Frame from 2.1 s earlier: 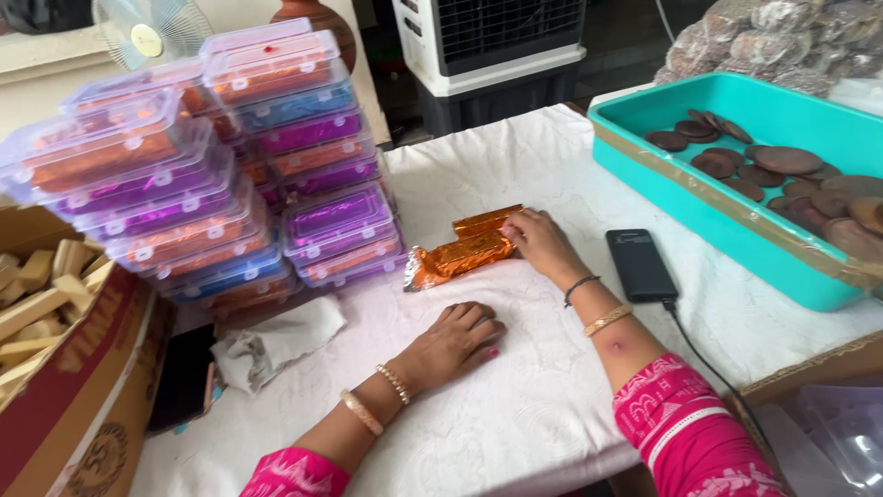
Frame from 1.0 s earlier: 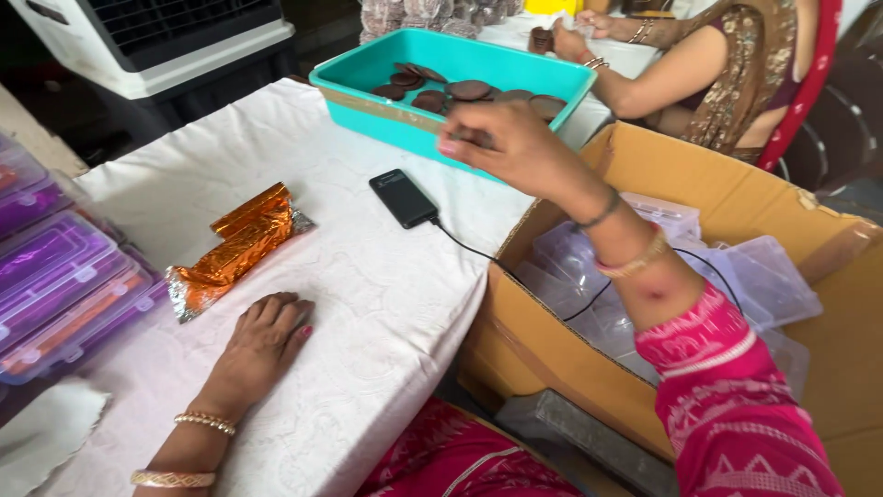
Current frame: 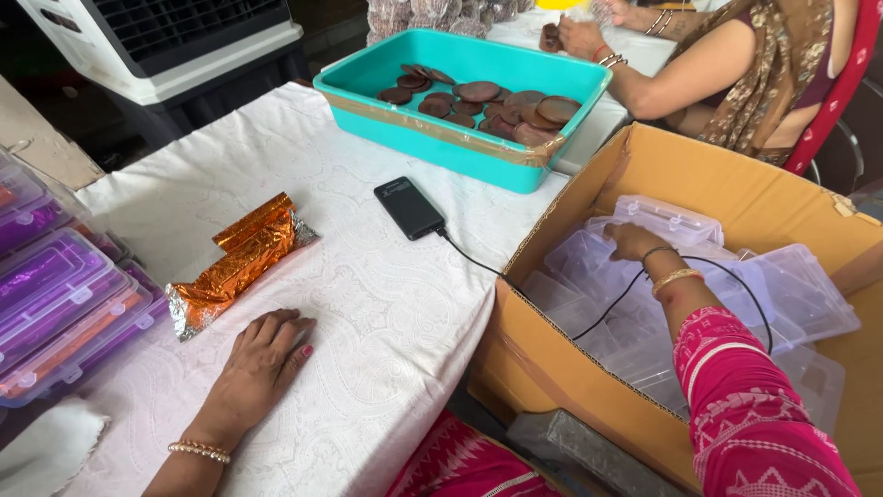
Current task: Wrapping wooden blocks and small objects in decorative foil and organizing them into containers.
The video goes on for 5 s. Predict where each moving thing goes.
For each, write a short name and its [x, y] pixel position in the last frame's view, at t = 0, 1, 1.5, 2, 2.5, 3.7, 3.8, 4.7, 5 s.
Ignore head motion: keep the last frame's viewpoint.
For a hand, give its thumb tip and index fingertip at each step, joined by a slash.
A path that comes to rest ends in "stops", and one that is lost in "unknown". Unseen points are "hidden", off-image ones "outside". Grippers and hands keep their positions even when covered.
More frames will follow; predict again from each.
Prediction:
clear lilac hinged plastic box: hidden hidden [263, 360] [243, 399] [243, 399] [260, 418] [256, 420] [225, 376] [203, 361]
white cloth rag: [52, 449] [52, 449] [52, 449] [62, 454] [84, 449] [187, 360] [200, 340] [140, 353] [184, 255]
left hand: [310, 351]/[309, 322] [303, 348]/[302, 323] [96, 310]/[149, 297] [42, 439]/[14, 436] [72, 365]/[68, 362] [138, 333]/[155, 342] [149, 330]/[166, 351] [97, 317]/[83, 308] [28, 320]/[38, 318]

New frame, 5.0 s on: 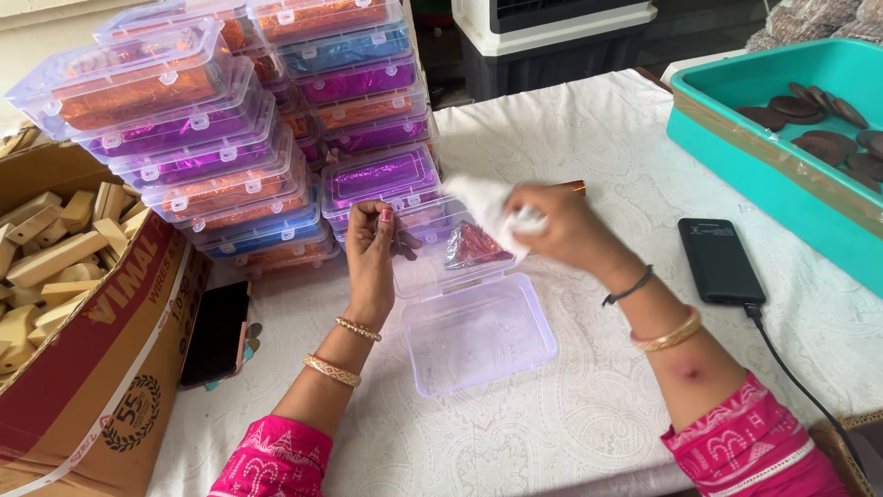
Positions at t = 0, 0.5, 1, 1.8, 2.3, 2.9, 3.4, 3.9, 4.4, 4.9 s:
clear lilac hinged plastic box: [469, 304] [474, 314] [472, 292] [469, 290] [483, 293] [495, 293] [536, 278] stops
white cloth rag: [494, 211] [505, 221] [537, 184] [467, 351] [459, 348] [498, 267] [364, 308] [340, 307] stops
crinkled orange foil bundle: [490, 239] [490, 239] [490, 239] [490, 239] [490, 239] [490, 239] [490, 239] [490, 239] [490, 239] [518, 236]
left hand: [390, 212]/[393, 212] [393, 210]/[395, 214] [382, 210]/[383, 214] [385, 217]/[386, 219] [416, 229]/[411, 207] [488, 277]/[480, 233] [381, 257]/[380, 260] [444, 279]/[420, 259] [449, 299]/[438, 267] [454, 297]/[440, 276]
right hand: [509, 240]/[507, 225] [530, 213]/[487, 204] [564, 178]/[561, 177] [461, 347]/[481, 343] [479, 386]/[468, 362] [494, 220]/[470, 240] [584, 149]/[556, 175] [564, 192]/[570, 193] [539, 262]/[528, 214] [531, 244]/[528, 218]

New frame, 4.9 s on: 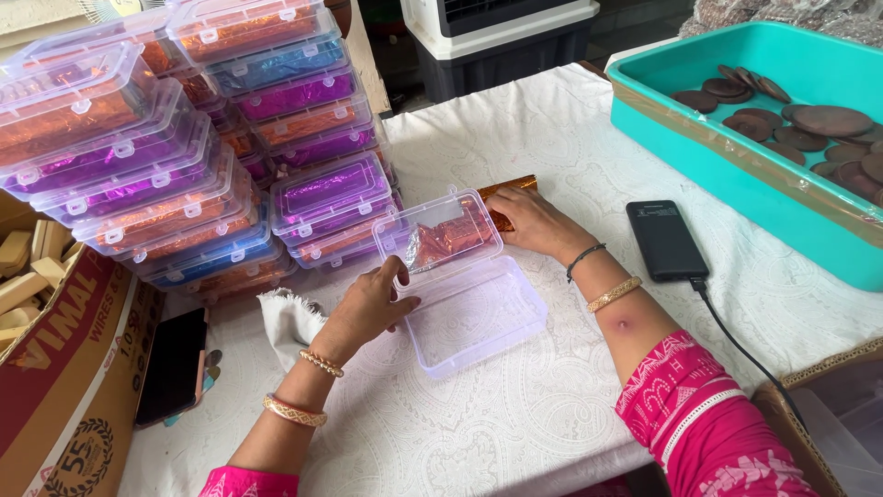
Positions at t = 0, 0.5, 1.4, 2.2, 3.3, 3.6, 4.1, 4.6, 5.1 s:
crinkled orange foil bundle: [472, 235] [471, 231] [535, 203] [466, 250] [468, 282] [474, 275] [482, 277] [476, 277] [464, 281]
left hand: [418, 301]/[402, 282] [419, 298]/[405, 288] [420, 287]/[406, 279] [384, 248]/[383, 234] [449, 307]/[438, 294] [445, 299]/[438, 288] [475, 304]/[468, 266] [470, 294]/[460, 268] [423, 303]/[420, 298]
right hand: [491, 240]/[485, 215] [488, 241]/[491, 217] [555, 210]/[556, 186] [503, 240]/[496, 218] [488, 295]/[470, 269] [504, 281]/[486, 247] [504, 259]/[489, 246] [500, 277]/[489, 243] [495, 290]/[487, 247]

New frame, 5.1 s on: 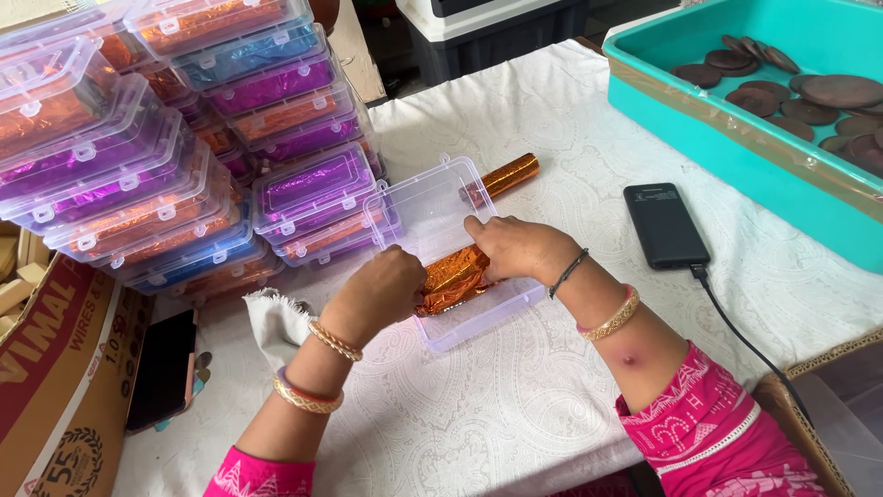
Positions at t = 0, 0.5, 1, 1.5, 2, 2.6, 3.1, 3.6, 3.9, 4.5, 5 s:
crinkled orange foil bundle: [454, 277] [456, 280] [462, 276] [458, 277] [460, 274] [463, 276] [468, 270] [469, 268] [470, 266] [467, 268] [458, 274]
left hand: [418, 298]/[414, 293] [442, 325]/[410, 314] [421, 303]/[412, 287] [443, 333]/[420, 326] [433, 329]/[417, 316] [430, 328]/[420, 318] [457, 300]/[453, 263] [452, 296]/[456, 256] stops
right hand: [491, 282]/[482, 238] [495, 279]/[485, 240] [505, 273]/[487, 239] [504, 255]/[479, 230] [505, 275]/[480, 235] [488, 270]/[494, 235] [511, 246]/[498, 240] [511, 279]/[494, 236] [504, 276]/[489, 231] [492, 269]/[496, 252] [476, 268]/[479, 269]

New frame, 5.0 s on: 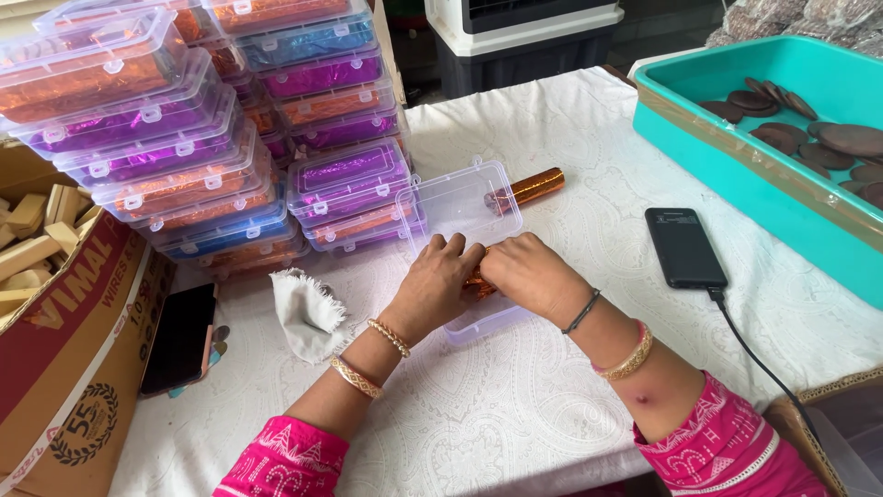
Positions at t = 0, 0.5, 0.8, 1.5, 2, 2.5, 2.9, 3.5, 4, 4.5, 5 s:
crinkled orange foil bundle: [480, 277] [500, 270] [491, 271] [491, 271] [491, 271] [488, 266] [493, 262] [491, 261] [496, 260] stops
orange foil-wrapped roll: [526, 191] [526, 191] [534, 193] [543, 196] [549, 217] [517, 294] stops
left hand: [470, 296]/[478, 257] [480, 285]/[476, 259] [473, 271]/[469, 258] [442, 248]/[442, 248] [439, 244]/[438, 243] [475, 273]/[468, 263] [491, 301]/[478, 299] [503, 308]/[485, 302] [500, 306]/[493, 299] [490, 309]/[487, 299] [496, 283]/[491, 252]
right hand: [497, 274]/[500, 275] [545, 174]/[555, 173] [542, 200]/[531, 173] [546, 215]/[544, 189] [553, 240]/[537, 217] [525, 319]/[511, 286] [522, 323]/[508, 288] [514, 315]/[507, 280] [539, 282]/[534, 269] [540, 286]/[534, 271] [509, 269]/[499, 243]

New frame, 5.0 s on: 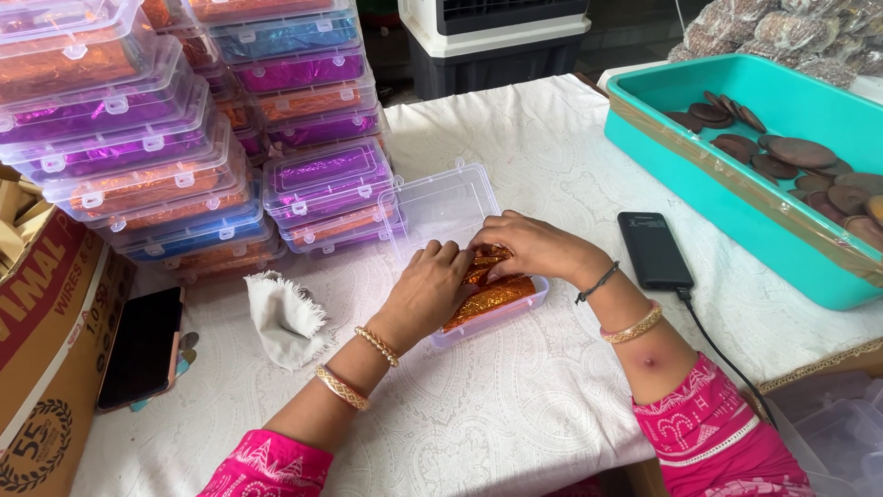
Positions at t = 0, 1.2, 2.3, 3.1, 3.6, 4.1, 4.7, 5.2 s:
clear lilac hinged plastic box: [466, 260] [466, 260] [470, 260] [483, 284] [486, 275] [485, 257] [452, 178] [316, 166]
crinkled orange foil bundle: [477, 266] [471, 266] [465, 271] [475, 270] [479, 258] [481, 240] [447, 160] [311, 152]
orange foil-wrapped roll: [488, 300] [488, 300] [488, 300] [492, 297] [494, 286] [489, 264] [458, 193] [321, 177]
left hand: [473, 290]/[467, 258] [450, 296]/[456, 262] [418, 228]/[391, 208] [480, 344]/[471, 277] [455, 332]/[473, 267] [466, 308]/[485, 258] [412, 226]/[446, 183] [297, 197]/[312, 153]
right hand: [486, 275]/[475, 249] [508, 261]/[479, 239] [501, 217]/[515, 208] [514, 193]/[511, 226] [500, 211]/[502, 224] [512, 209]/[510, 216] [557, 163]/[525, 182] [539, 173]/[514, 201]

